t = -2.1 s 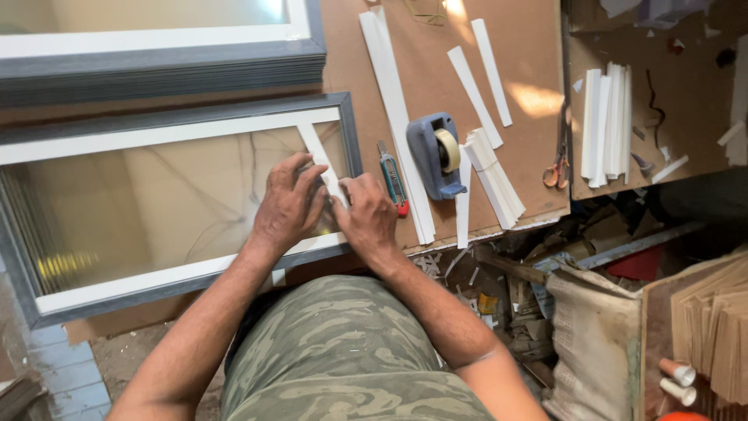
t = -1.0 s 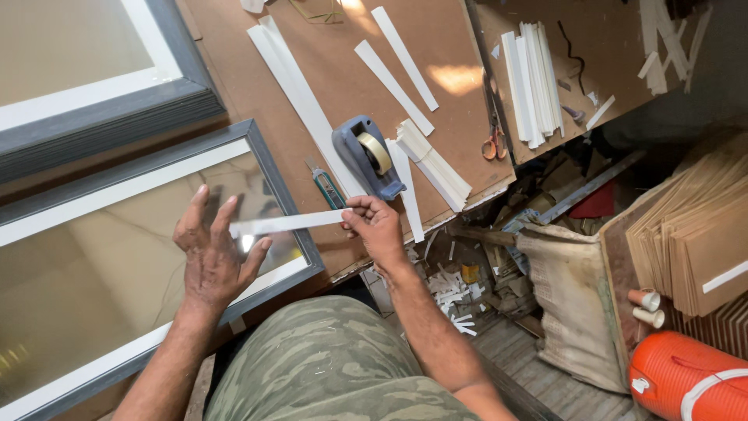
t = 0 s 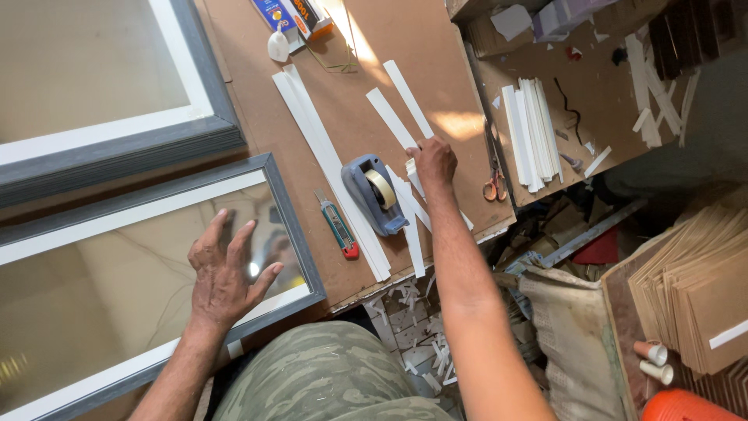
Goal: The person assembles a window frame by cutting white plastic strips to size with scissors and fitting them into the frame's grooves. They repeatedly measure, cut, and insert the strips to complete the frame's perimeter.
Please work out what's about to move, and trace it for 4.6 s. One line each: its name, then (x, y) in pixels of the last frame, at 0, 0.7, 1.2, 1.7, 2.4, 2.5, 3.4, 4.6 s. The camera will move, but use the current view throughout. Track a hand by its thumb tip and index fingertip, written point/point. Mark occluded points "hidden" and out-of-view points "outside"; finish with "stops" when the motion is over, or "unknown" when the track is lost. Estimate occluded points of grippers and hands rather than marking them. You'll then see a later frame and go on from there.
white plastic strip: hidden (412, 98) (278, 229) stops
left hand: (281, 269)/(251, 224) (282, 266)/(254, 223) (267, 260)/(257, 232) (279, 267)/(273, 234) (285, 271)/(279, 235) (286, 272)/(280, 237) (285, 290)/(275, 236) (288, 297)/(278, 236)
right hand: (403, 144)/(414, 142) (417, 125)/(421, 123) (290, 253)/(294, 242) (290, 252)/(298, 240) (384, 211)/(387, 213) (392, 210)/(389, 212) (332, 278)/(335, 253) (303, 295)/(313, 272)

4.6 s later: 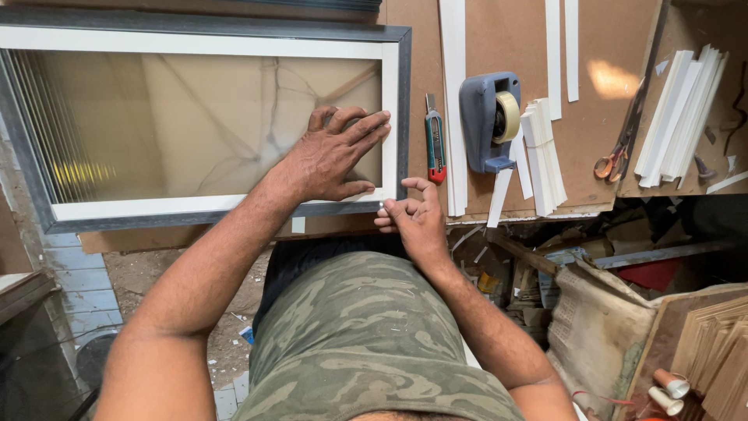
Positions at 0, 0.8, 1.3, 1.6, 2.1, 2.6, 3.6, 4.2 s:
left hand: (371, 195)/(385, 127) (374, 191)/(385, 124) (372, 187)/(384, 125) (394, 169)/(399, 119) (428, 179)/(428, 127) (480, 171)/(482, 142) (415, 90)/(409, 85) (385, 87)/(364, 51)
right hand: (389, 199)/(403, 180) (376, 197)/(401, 189) (512, 141)/(528, 140) (512, 141)/(507, 149) (509, 160)/(505, 164) (506, 166)/(507, 162) (430, 88)/(425, 90) (394, 33)/(397, 32)

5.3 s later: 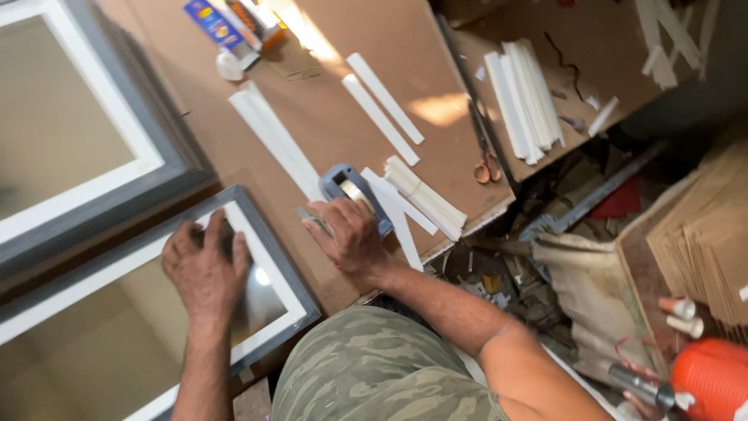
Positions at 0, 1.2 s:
left hand: (242, 239)/(220, 214) (250, 226)/(205, 182)
right hand: (310, 225)/(316, 205) (421, 133)/(432, 134)

